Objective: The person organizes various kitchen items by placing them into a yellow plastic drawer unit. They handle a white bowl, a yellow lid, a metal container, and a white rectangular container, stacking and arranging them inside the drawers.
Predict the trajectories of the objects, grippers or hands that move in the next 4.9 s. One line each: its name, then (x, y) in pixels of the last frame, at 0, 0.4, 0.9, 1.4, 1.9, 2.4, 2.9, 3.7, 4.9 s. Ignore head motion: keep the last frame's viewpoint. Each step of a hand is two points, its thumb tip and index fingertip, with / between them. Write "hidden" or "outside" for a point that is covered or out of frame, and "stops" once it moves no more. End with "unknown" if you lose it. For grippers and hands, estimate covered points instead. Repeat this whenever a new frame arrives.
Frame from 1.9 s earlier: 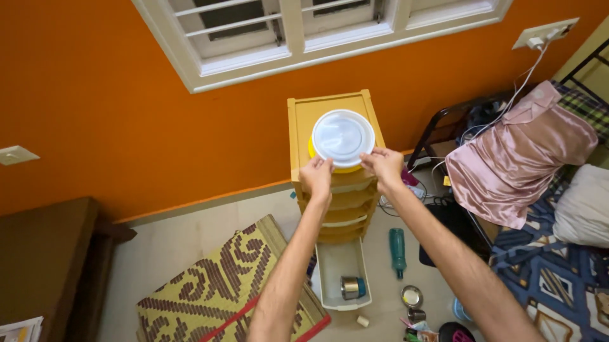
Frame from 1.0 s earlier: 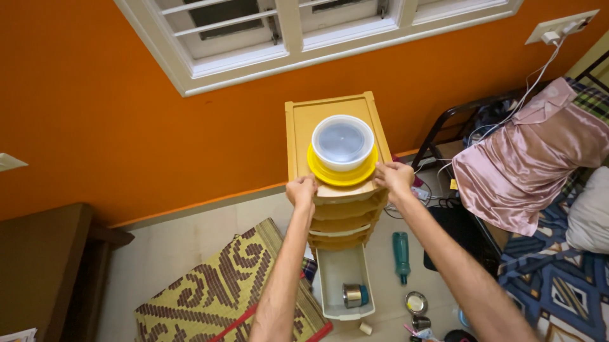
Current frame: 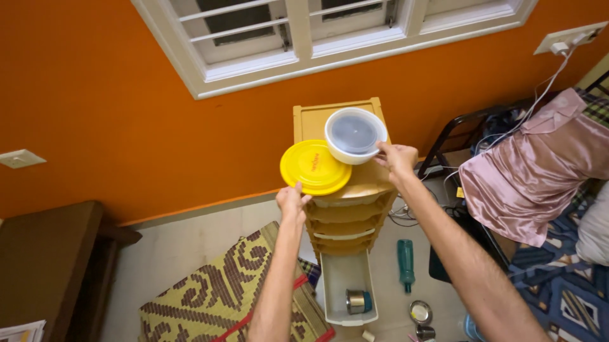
round yellow lid: (315, 167) (285, 177) (313, 206) (342, 290) (350, 301) (347, 264) (344, 256) (338, 256) (338, 256)
left hand: (297, 183)/(297, 186) (268, 199)/(269, 204) (283, 230)/(284, 230) (309, 301)/(312, 298) (330, 310)/(330, 302) (335, 276)/(332, 270) (337, 269)/(331, 261) (352, 313)/(353, 299) (340, 175)/(341, 168)
right hand: (380, 142)/(381, 147) (377, 153)/(383, 156) (354, 193)/(351, 197) (379, 289)/(376, 288) (375, 304)/(372, 304) (365, 272)/(365, 273) (356, 270)/(356, 264) (353, 316)/(352, 303) (354, 180)/(353, 174)

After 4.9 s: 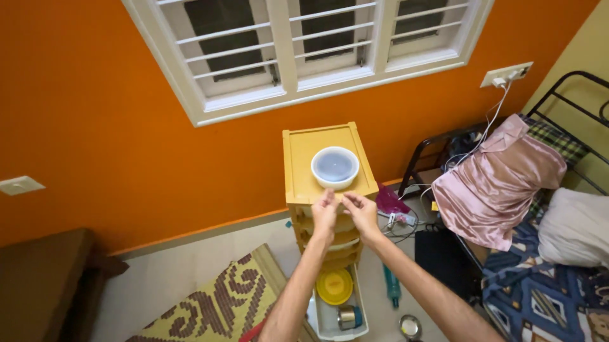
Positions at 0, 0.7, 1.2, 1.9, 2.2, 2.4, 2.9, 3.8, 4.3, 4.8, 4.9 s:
white translucent bowl: (335, 167) (341, 165) (346, 179) (347, 306) (346, 311) (341, 292) (334, 272) (326, 280) stops
left hand: (334, 196)/(334, 190) (330, 178)/(326, 176) (333, 201)/(326, 196) (338, 334)/(332, 330) (336, 334)/(330, 331) (333, 311)/(328, 308) (326, 289)/(322, 285) outside outside outside outside
right hand: (346, 198)/(345, 193) (357, 171)/(361, 175) (365, 192)/(369, 192) (370, 321)/(373, 318) (365, 326)/(369, 324) (357, 305)/(361, 304) (347, 285)/(349, 283) outside outside outside outside

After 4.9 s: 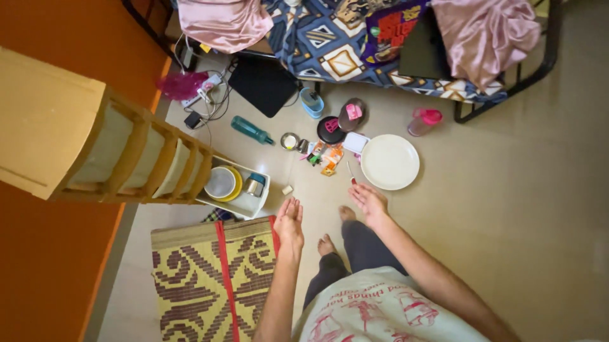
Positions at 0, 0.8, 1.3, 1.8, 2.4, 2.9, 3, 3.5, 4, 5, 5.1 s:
brown oval lid: (351, 115) (351, 115) (351, 115) (351, 115) (351, 115) (351, 115) (351, 115) (351, 115) (345, 123) (326, 141) (329, 140)
pink soap packet: (354, 111) (354, 111) (354, 111) (354, 111) (354, 111) (354, 111) (354, 111) (354, 111) (354, 112) (370, 127) (368, 126)
left hand: (291, 205)/(289, 200) (371, 193)/(365, 188) (389, 185)/(382, 180) (386, 162)/(381, 160) (375, 140)/(370, 141) (350, 137)/(348, 137) (348, 138)/(346, 137) (334, 140)/(328, 142) (343, 136)/(338, 138) (329, 154)/(320, 157) (333, 148)/(319, 153)
right hand: (359, 188)/(359, 183) (409, 185)/(407, 181) (413, 174)/(407, 172) (410, 154)/(406, 154) (393, 135)/(390, 137) (381, 123)/(379, 126) (378, 120)/(375, 121) (352, 119)/(357, 112) (348, 122)/(357, 115) (370, 129)/(378, 126) (366, 123)/(373, 116)

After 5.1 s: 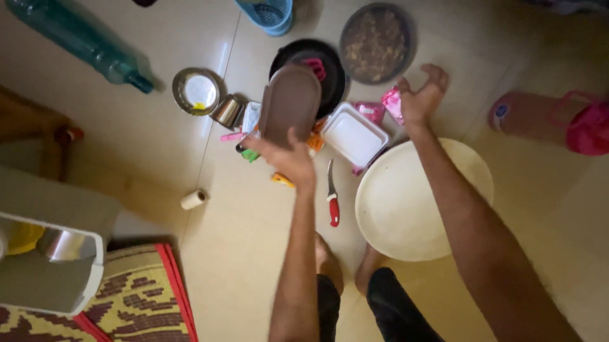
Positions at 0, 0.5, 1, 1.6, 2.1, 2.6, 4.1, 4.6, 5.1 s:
round dark food container with clear lid: (376, 44) (368, 50) (399, 39) (412, 109) hidden hidden hidden hidden hidden
brown oval lid: (290, 106) (338, 30) stops
pink soap packet: (394, 104) (480, 42) stops
left hand: (293, 131)/(253, 138) (367, 77)/(359, 79) (388, 57)/(372, 49) (350, 138)/(354, 137) unknown
right hand: (399, 83)/(422, 68) (381, 75)/(392, 69) (414, 71)/(424, 72) (461, 165)/(469, 158) unknown

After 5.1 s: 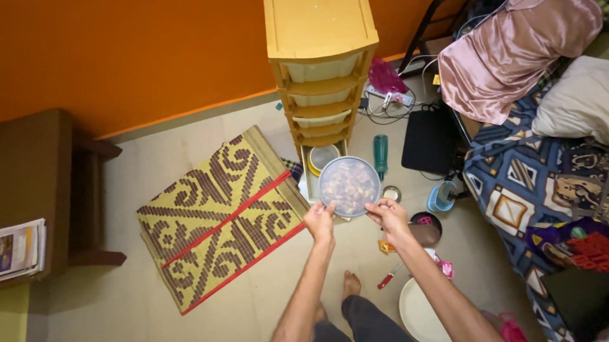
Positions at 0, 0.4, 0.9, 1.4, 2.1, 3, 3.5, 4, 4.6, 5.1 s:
steel jar with teal base: (335, 183) (335, 183) (335, 183) (335, 183) (335, 183) (309, 182) (307, 194) (308, 190) (319, 163) (321, 145)
round dark food container with clear lid: (349, 186) (346, 193) (343, 210) (347, 179) (352, 170) (341, 171) (328, 177) (325, 177) (317, 159) (317, 159)
left hand: (335, 204)/(328, 198) (332, 212)/(328, 207) (330, 222)/(325, 218) (323, 191)/(326, 194) (324, 167)/(321, 161) (299, 197)/(302, 199) (303, 216)/(307, 217) (307, 215)/(311, 217) (326, 196)/(329, 196) (319, 165)/(318, 164)
right hand: (369, 205)/(377, 205) (367, 216)/(376, 216) (362, 221)/(369, 222) (361, 198)/(367, 199) (368, 191)/(373, 191) (358, 185)/(358, 186) (341, 182)/(344, 185) (339, 186)/(348, 186) (331, 207)/(341, 183) (335, 182)/(342, 160)

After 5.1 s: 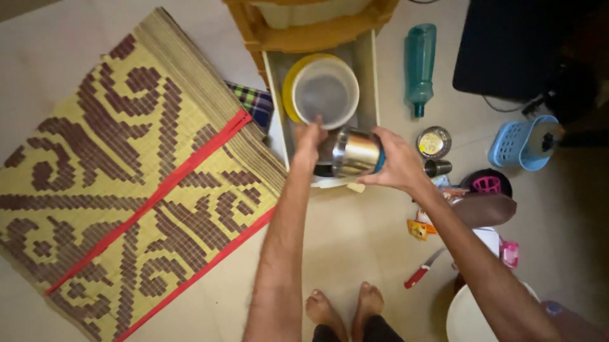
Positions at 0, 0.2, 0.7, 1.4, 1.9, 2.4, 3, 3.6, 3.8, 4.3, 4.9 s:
white translucent bowl: (325, 93) (321, 77) (318, 73) (323, 67) hidden hidden hidden hidden hidden hidden hidden
steel jar with teal base: (358, 153) (349, 132) (321, 114) (335, 100) (335, 100) (331, 92) (332, 101) (327, 89) (323, 86) (326, 72) (324, 70)
round dark food container with clear lid: (324, 160) (324, 160) (324, 160) (324, 160) (324, 160) (324, 160) (324, 160) (324, 160) (324, 160) (324, 160) (346, 175)
off-white plastic drawer: (322, 112) (322, 112) (322, 112) (326, 112) (326, 91) (334, 89) (330, 75) stops
left hand: (318, 117)/(314, 115) (305, 102)/(306, 105) (303, 97)/(298, 95) (305, 168)/(300, 163) (309, 140)/(301, 137) (311, 144)/(299, 138) (324, 133)/(316, 90) (323, 83)/(308, 56) (320, 82)/(306, 57) (308, 75)/(305, 48) (312, 88)/(308, 82)
right hand: (359, 177)/(375, 127) (348, 166)/(358, 114) (332, 149)/(331, 103) (369, 158)/(387, 152) (362, 119)/(393, 108) (317, 103)/(315, 74) (320, 82)/(309, 62) (326, 78)/(313, 55) (332, 115)/(332, 87) (326, 146)/(324, 103) (325, 122)/(336, 100)

